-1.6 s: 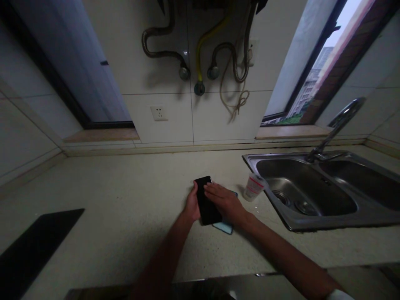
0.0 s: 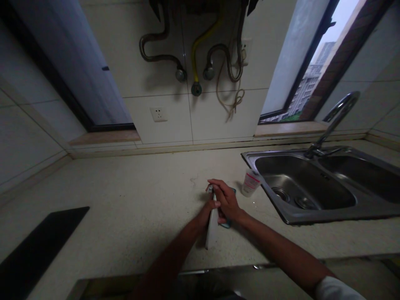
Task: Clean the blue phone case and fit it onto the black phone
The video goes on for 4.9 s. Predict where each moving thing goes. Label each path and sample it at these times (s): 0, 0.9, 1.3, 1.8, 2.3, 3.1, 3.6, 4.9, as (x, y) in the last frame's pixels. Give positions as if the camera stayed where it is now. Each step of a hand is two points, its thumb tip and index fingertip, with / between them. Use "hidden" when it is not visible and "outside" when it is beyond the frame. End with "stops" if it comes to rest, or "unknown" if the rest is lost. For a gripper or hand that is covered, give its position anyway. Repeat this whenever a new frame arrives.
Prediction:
phone with black screen and white back: (212, 220) (195, 195) (194, 194) (195, 195) (206, 207) (195, 200) (197, 212) (222, 201)
blue phone case: (227, 213) (227, 213) (227, 213) (227, 213) (227, 213) (227, 213) (230, 213) (248, 224)
thin white cleaning wipe: (210, 188) (205, 196) (202, 200) (201, 207) (207, 183) (221, 182) hidden (249, 225)
left hand: (218, 202)/(221, 206) (183, 181)/(194, 176) (178, 184)/(191, 177) (183, 183)/(195, 177) (197, 183)/(209, 187) (204, 198)/(195, 186) (212, 206)/(199, 190) (235, 192)/(221, 181)
right hand: (215, 188)/(206, 182) (196, 213)/(192, 196) (196, 221)/(183, 221) (207, 208)/(195, 207) (212, 184)/(205, 181) (218, 181)/(215, 175) (229, 187)/(224, 184) (239, 203)/(240, 202)

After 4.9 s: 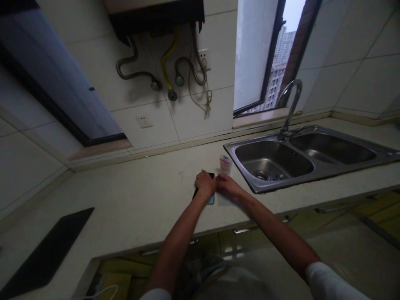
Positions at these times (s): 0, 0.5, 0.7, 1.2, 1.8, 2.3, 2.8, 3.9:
phone with black screen and white back: (205, 186) (204, 188) (204, 189) (202, 186) (197, 184) (196, 184) (195, 184) (190, 183)
blue phone case: (211, 192) (211, 191) (208, 192) (202, 188) (196, 184) (193, 184) (191, 184) (187, 183)
left hand: (215, 177)/(204, 170) (204, 182)/(202, 176) (205, 192)/(201, 188) (201, 185)/(197, 182) (189, 171)/(191, 173) (186, 170)/(186, 172) (185, 169)/(187, 172) (179, 168)/(179, 171)
right hand: (214, 183)/(216, 182) (215, 180)/(218, 177) (212, 182)/(215, 180) (201, 182)/(202, 178) (196, 180)/(196, 175) (195, 183)/(196, 181) (195, 182)/(196, 183) (194, 190)/(194, 186)

